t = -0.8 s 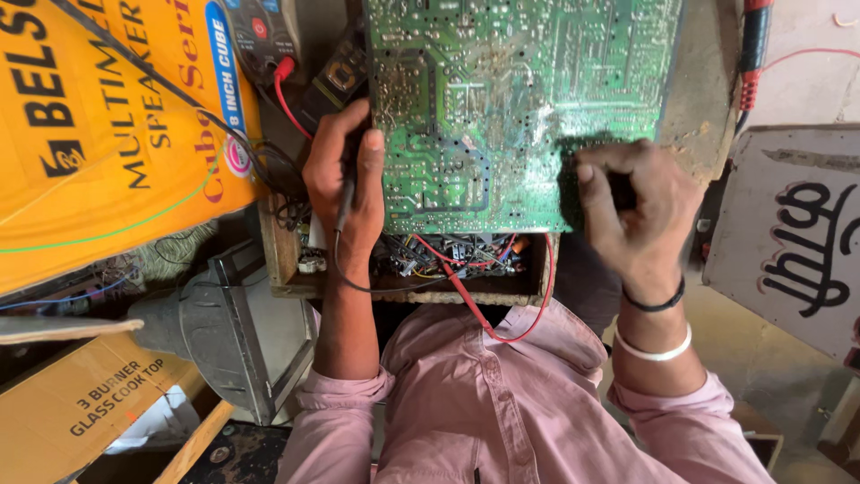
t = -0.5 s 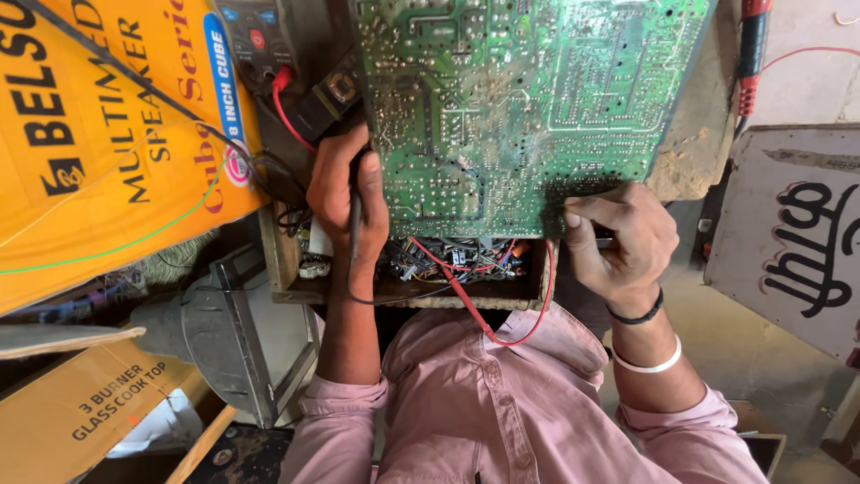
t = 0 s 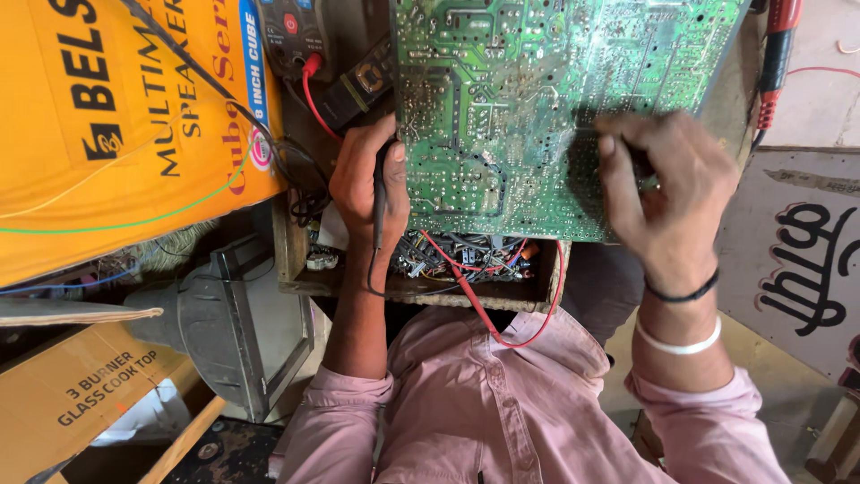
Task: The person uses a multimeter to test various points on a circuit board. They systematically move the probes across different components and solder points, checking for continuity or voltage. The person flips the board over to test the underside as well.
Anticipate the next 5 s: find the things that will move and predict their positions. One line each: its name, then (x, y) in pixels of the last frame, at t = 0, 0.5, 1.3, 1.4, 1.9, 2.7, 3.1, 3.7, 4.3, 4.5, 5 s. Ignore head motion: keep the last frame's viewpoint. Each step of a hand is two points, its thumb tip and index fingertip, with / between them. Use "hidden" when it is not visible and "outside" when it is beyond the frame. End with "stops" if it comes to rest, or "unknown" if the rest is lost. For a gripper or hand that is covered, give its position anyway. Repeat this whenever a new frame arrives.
right hand: (617, 136)/(611, 139) (585, 106)/(588, 108) (748, 150)/(755, 137) (784, 183)/(789, 171) (689, 207)/(696, 206) (679, 198)/(696, 192) (677, 193)/(672, 195) (684, 179)/(674, 206) (690, 179)/(683, 186) (691, 172)/(691, 175) (695, 172)/(694, 180)

